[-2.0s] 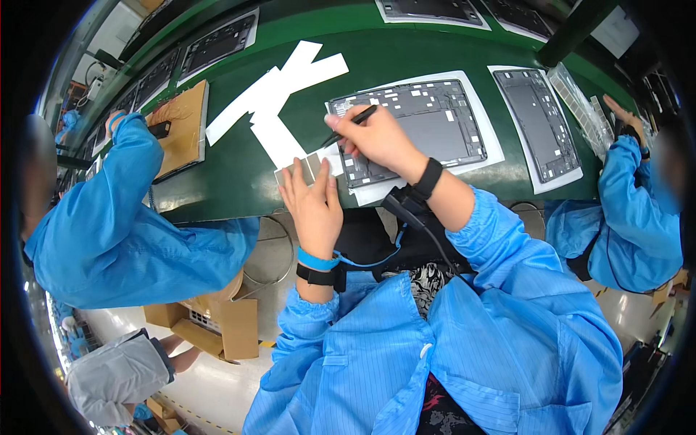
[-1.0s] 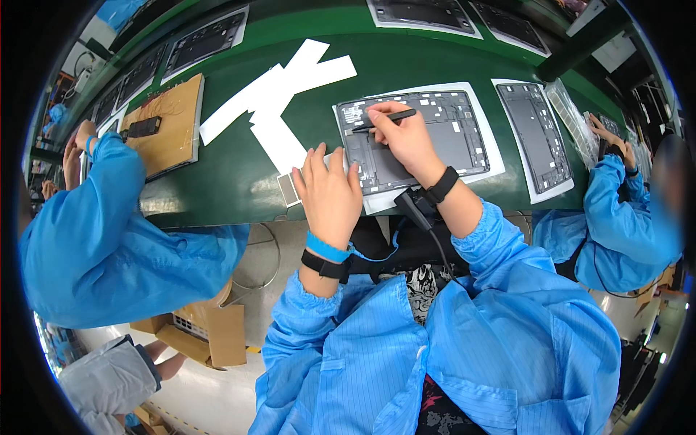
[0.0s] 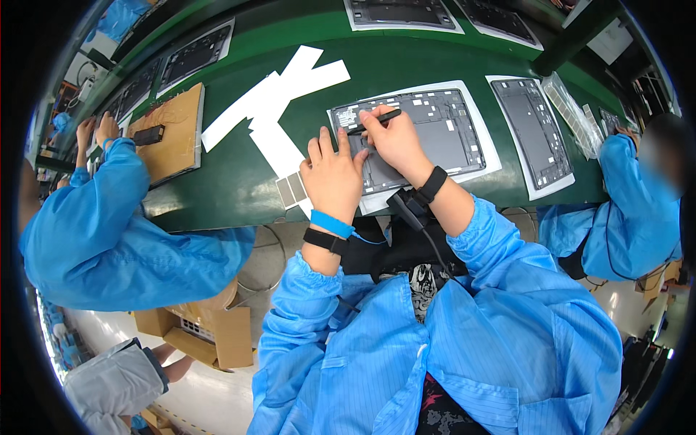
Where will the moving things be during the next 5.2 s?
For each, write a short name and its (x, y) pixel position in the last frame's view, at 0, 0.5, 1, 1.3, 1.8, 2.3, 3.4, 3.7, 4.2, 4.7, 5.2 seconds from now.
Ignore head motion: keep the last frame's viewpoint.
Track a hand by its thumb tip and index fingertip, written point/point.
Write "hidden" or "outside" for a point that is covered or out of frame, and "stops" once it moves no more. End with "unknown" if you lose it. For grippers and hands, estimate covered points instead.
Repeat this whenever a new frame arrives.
black tweezers: (375, 122) (345, 153) (375, 137) (387, 157) (383, 160) (397, 134) (502, 137) (494, 137) (489, 134) (477, 122) (463, 110)
dark tablet housing on white foam sheet: (411, 137) (411, 137) (411, 137) (411, 137) (411, 137) (411, 137) (411, 137) (411, 137) (411, 137) (407, 138) (369, 78)
right hand: (362, 113)/(364, 123) (333, 153)/(340, 156) (362, 136)/(361, 130) (374, 155)/(375, 151) (370, 160)/(372, 157) (378, 131)/(381, 135) (495, 134)/(493, 128) (485, 135)/(485, 131) (481, 137)/(482, 133) (473, 133)/(480, 135) (449, 110)/(450, 115)

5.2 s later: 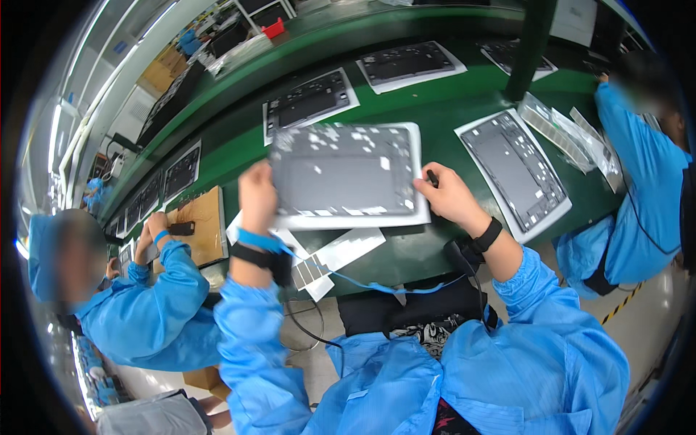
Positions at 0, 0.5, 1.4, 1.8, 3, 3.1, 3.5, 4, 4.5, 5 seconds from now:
black tweezers: (432, 178) (445, 197) (444, 181) (400, 138) (345, 243) (345, 244) (364, 232) (381, 235) (381, 238) (383, 225)
dark tablet housing on white foam sheet: (343, 172) (220, 148) hidden hidden hidden hidden hidden hidden hidden hidden
dark tablet housing on white foam sheet: (308, 101) (308, 101) (285, 96) (303, 115) (394, 213) stops
left hand: (264, 168)/(265, 164) (178, 157)/(178, 153) (246, 114)/(245, 116) (240, 141)/(249, 142) (353, 279)/(339, 259) (355, 279)/(341, 259) (354, 279)/(341, 260) (354, 273)/(344, 258) (363, 270)/(351, 253) (367, 270)/(342, 252)
right hand: (417, 183)/(421, 185) (434, 202)/(438, 196) (428, 185)/(431, 189) (409, 96)/(381, 111) (334, 246)/(341, 244) (335, 247)/(342, 245) (351, 233)/(347, 227) (370, 232)/(369, 230) (371, 236)/(371, 236) (370, 218)/(373, 227)

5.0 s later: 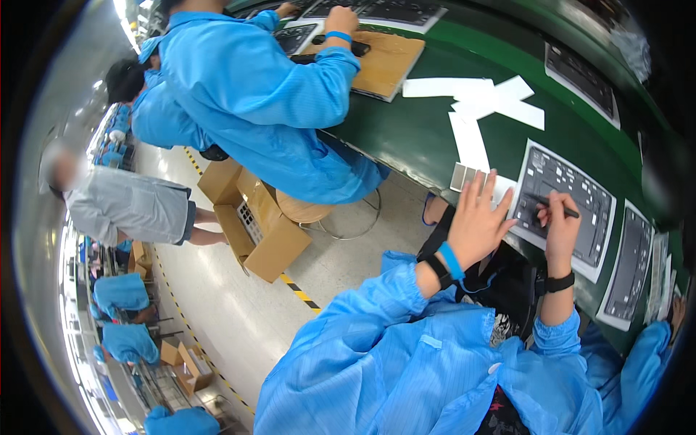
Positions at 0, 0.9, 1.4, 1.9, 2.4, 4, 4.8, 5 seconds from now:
black tweezers: (555, 207) (514, 196) (557, 178) (511, 195) (556, 179) (569, 192) (512, 173) (559, 180)
right hand: (551, 192)/(546, 200) (506, 189)/(506, 194) (552, 166)/(548, 165) (505, 188)/(505, 192) (553, 170)/(554, 168) (574, 177)/(566, 190) (503, 167)/(503, 164) (556, 171)/(554, 167)

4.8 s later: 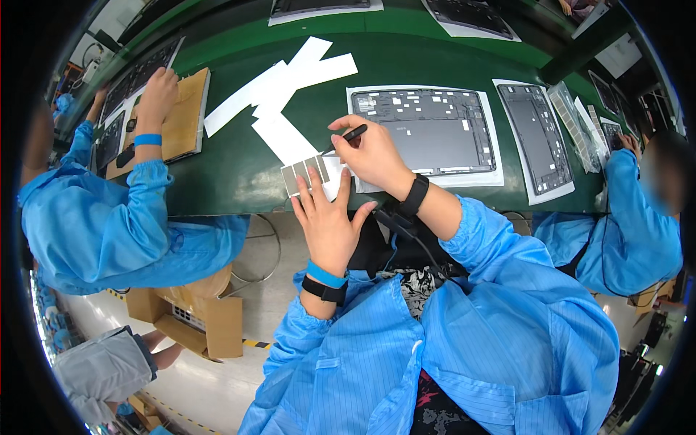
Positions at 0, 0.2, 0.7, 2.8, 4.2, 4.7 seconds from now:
black tweezers: (346, 138) (397, 114) (348, 136) (535, 141) hidden hidden
dark tablet housing on white foam sheet: (422, 133) (422, 133) (422, 133) (422, 133) outside outside
dark tablet housing on white foam sheet: (323, 5) (323, 5) (323, 5) (323, 5) (323, 5) outside
dark tablet housing on white foam sheet: (469, 14) (469, 14) (469, 14) (469, 14) outside (480, 16)
right hand: (332, 140)/(333, 136) (388, 109)/(385, 105) (336, 137)/(341, 137) (533, 128)/(528, 137) (393, 13)/(394, 13) (432, 15)/(435, 15)

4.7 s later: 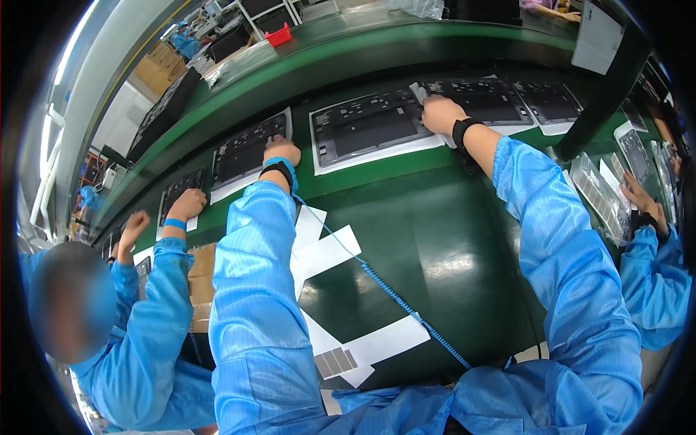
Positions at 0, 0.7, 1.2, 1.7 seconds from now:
black tweezers: hidden hidden (522, 190) (517, 258)
dark tablet housing on white foam sheet: (248, 150) (266, 237) (414, 418) (444, 330)
left hand: (286, 143)/(278, 143) (304, 162)/(299, 177) (259, 295)/(283, 276) (396, 354)/(380, 339)
right hand: (427, 113)/(429, 110) (322, 125)/(328, 133) (488, 207)/(483, 214) (510, 263)/(513, 254)

